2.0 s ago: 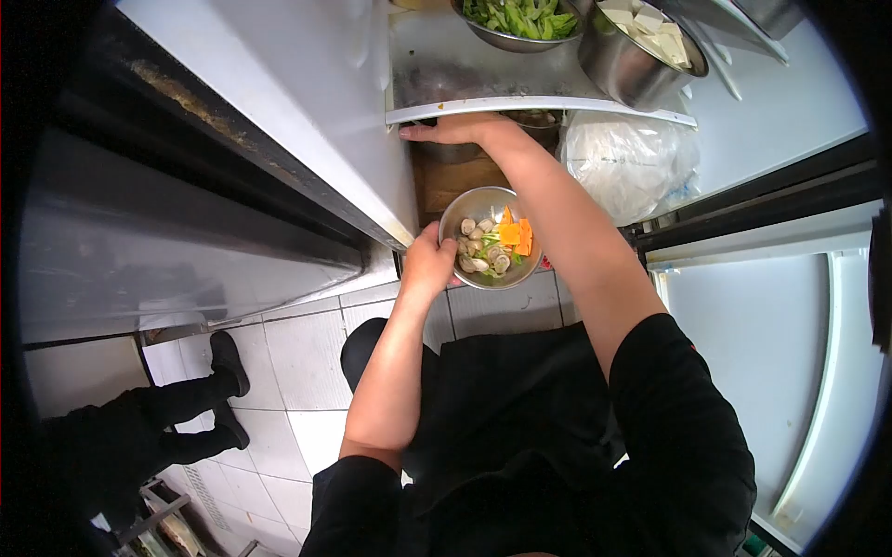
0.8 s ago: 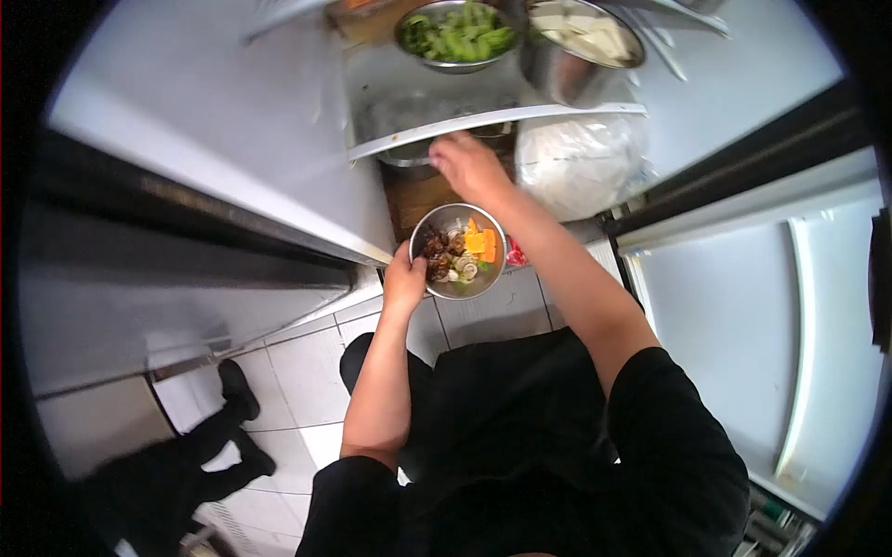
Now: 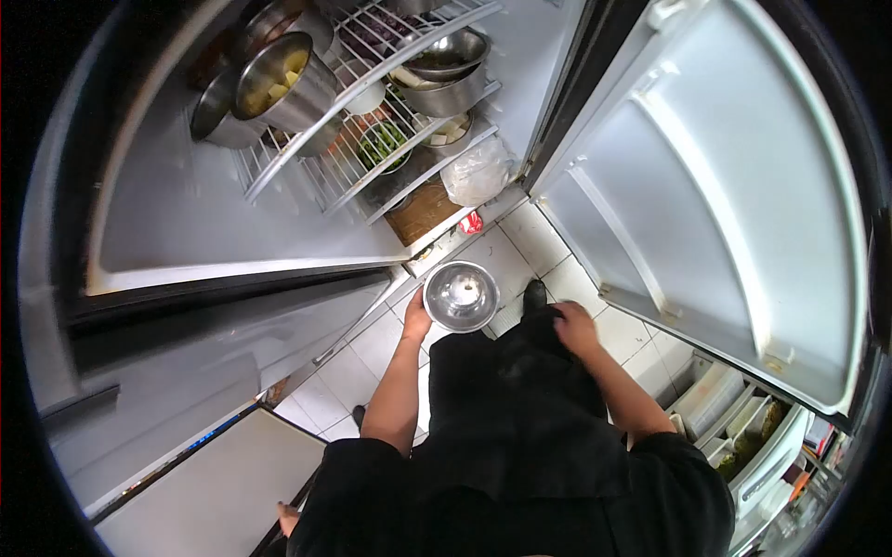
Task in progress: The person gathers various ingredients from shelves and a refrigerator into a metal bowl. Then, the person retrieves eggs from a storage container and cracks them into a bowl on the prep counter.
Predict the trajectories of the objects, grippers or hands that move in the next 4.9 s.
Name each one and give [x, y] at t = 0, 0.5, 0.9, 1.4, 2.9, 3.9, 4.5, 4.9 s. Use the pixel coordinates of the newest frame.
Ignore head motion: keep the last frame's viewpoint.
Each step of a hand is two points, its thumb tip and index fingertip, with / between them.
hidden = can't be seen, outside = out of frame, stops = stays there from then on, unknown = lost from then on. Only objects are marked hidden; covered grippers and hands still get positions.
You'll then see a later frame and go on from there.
metal bowl of mixed ingredients with carrot slices: hidden hidden hidden hidden [587, 292] outside outside outside
empty metal bowl: [461, 297] [426, 336] [421, 353] [398, 378] [610, 366] outside outside outside
refrigerator door: [711, 209] [695, 215] [680, 229] [609, 259] hidden hidden hidden hidden
left hand: [440, 297]/[431, 279] [404, 336]/[399, 320] [394, 352]/[394, 332] [374, 379]/[372, 365] [600, 286]/[605, 288] outside outside [718, 540]/[718, 527]
right hand: [562, 321]/[559, 304] [683, 338]/[681, 332] [640, 368]/[640, 364] [505, 359]/[508, 346] [616, 393]/[626, 386] outside outside outside

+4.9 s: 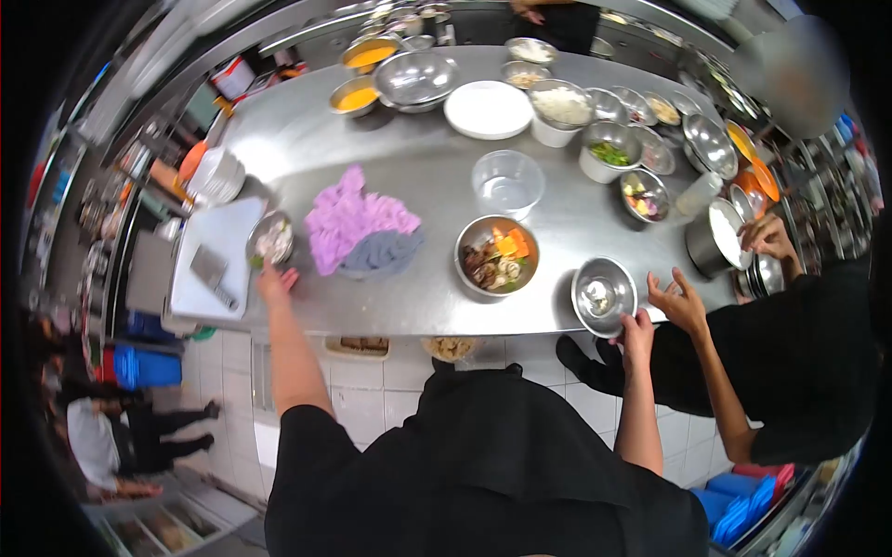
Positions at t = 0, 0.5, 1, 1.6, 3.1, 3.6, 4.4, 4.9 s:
empty metal bowl: [604, 297] [598, 283] [604, 289] [602, 270] [649, 276] [587, 257] [473, 354] [323, 382]
metal bowl of raw seafood and greens: [272, 241] [345, 159] [512, 183] stops
bundle of purple and grey cloths: [361, 227] [361, 227] [361, 227] [386, 233] [350, 253] stops
left hand: [267, 254]/[274, 261] [324, 169]/[326, 164] [478, 164]/[466, 160] [419, 263]/[399, 231] [395, 272]/[391, 281] [411, 310]/[419, 320] [433, 419]/[444, 427] [337, 445]/[348, 449]
right hand: [624, 311]/[624, 309] [629, 294]/[627, 304] [630, 303]/[632, 316] [630, 281]/[636, 296] [675, 285]/[677, 297] [623, 254]/[631, 264] [487, 313]/[500, 310] [338, 359]/[345, 357]

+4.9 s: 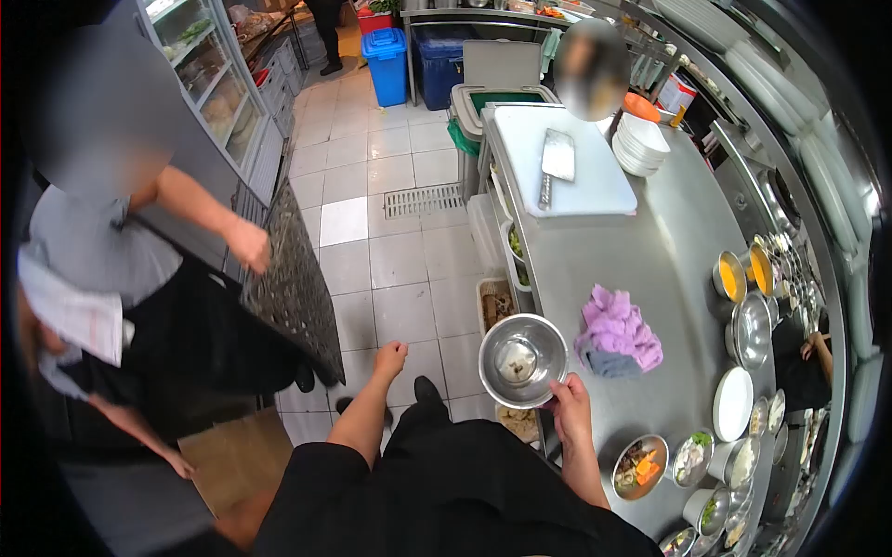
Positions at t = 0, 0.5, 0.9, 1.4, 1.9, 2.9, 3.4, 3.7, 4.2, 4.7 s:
empty metal bowl: [523, 361] [500, 168] [517, 57] [509, 24] [519, 62] [557, 24] [589, 21] [585, 8] [596, 2] [618, 9]
left hand: [408, 339]/[404, 349] [366, 234]/[362, 243] [324, 237]/[319, 245] [327, 158]/[321, 164] [407, 48]/[405, 52] [523, 24]/[522, 27] [581, 16]/[580, 18] [578, 4]/[578, 5] outside [613, 6]/[613, 7]
right hand: [555, 378]/[559, 385] [527, 180]/[530, 189] [534, 65]/[535, 72] [514, 29]/[515, 30] [511, 65]/[511, 68] [560, 23]/[558, 23] [598, 23]/[598, 26] [598, 18]/[596, 20] [625, 15]/[625, 17] [628, 16]/[629, 14]

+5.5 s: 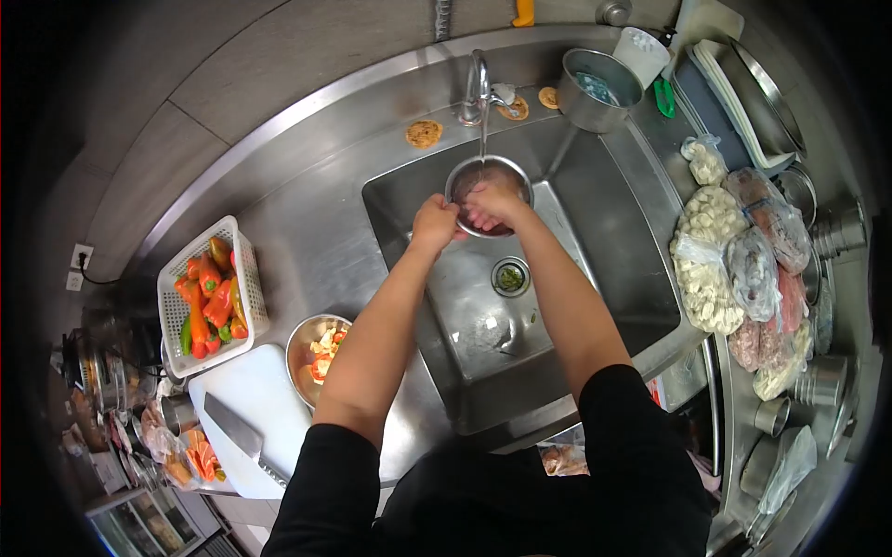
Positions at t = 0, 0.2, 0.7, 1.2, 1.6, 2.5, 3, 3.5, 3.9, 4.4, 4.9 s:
empty metal bowl: [489, 194] [479, 191] [395, 199] [269, 411] [196, 540] outside outside outside outside [185, 548] [132, 501]
faucet handle: [502, 95] [502, 95] [481, 100] [263, 298] hidden hidden hidden hidden hidden hidden hidden
left hand: [458, 200]/[460, 204] [451, 200]/[450, 207] [373, 240]/[369, 236] [294, 391]/[284, 401] [223, 553]/[222, 551] outside outside outside outside [193, 556]/[196, 556] [173, 533]/[176, 533]
right hand: [472, 187]/[471, 193] [457, 184]/[455, 190] [509, 106]/[511, 108] [511, 190]/[514, 188] [296, 438]/[286, 429] [248, 506]/[230, 496] [248, 507]/[230, 498] [226, 530]/[220, 526] [213, 532]/[213, 528] [179, 537]/[178, 532] [131, 492]/[130, 488]

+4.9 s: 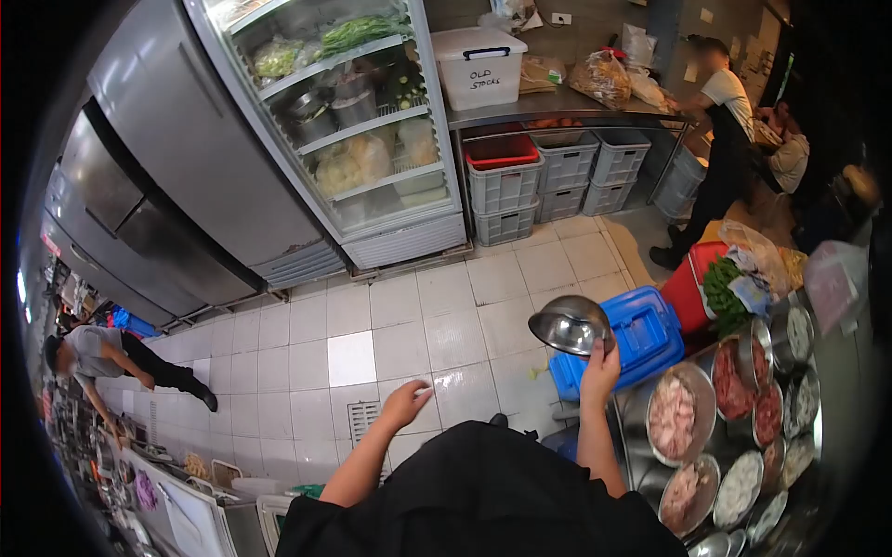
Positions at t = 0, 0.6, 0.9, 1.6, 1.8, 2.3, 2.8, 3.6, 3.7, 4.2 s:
empty metal bowl: [570, 324] [549, 174] [557, 116] [545, 90] stops
white plastic storage box lid: [477, 43] [477, 43] [477, 43] [481, 40] [478, 43] [476, 42] [480, 25] stops
left hand: [430, 391]/[425, 387] [441, 188]/[437, 190] [488, 56]/[483, 48] [495, 54]/[491, 47] [482, 52]/[479, 38] [485, 45]/[477, 34] [478, 20]/[470, 10] stops
right hand: [598, 339]/[602, 327] [561, 184]/[562, 187] [567, 124]/[569, 128] [559, 89]/[563, 94] [556, 71]/[559, 72] [528, 32]/[526, 32] [487, 39]/[484, 38] [467, 54]/[467, 52] [466, 54]/[466, 52] [477, 32]/[477, 30]

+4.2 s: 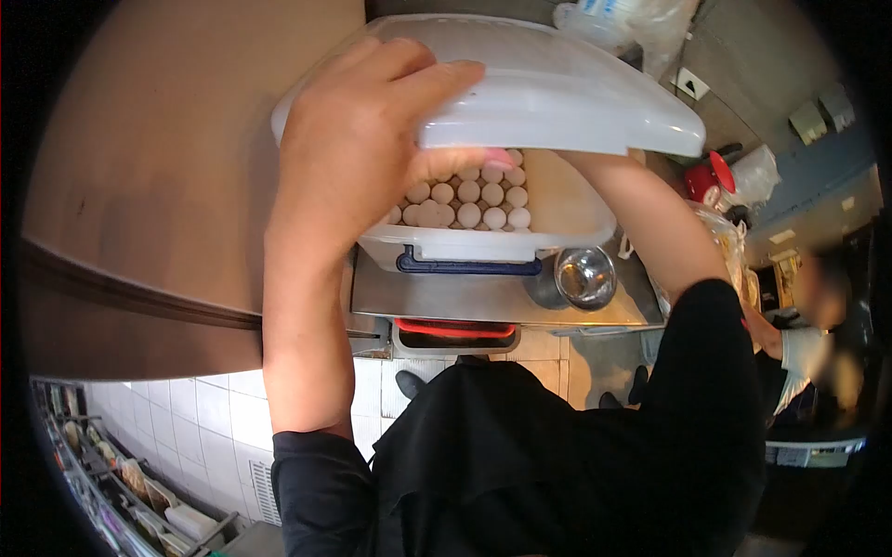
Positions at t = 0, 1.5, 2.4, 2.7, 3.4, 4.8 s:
empty metal bowl: [585, 277] [312, 459] [186, 549] outside hidden hidden
white plastic storage box lid: [509, 86] [461, 137] hidden hidden hidden hidden
pair of white eggs: hidden [448, 410] [163, 425] [125, 473] [112, 499] hidden
left hand: [479, 157]/[471, 70] [325, 477]/[331, 469] [194, 545]/[200, 548] outside unknown
right hand: [489, 114]/[497, 99] [429, 400]/[428, 403] [154, 425]/[160, 426] [120, 476]/[124, 475] [110, 502]/[113, 502] unknown

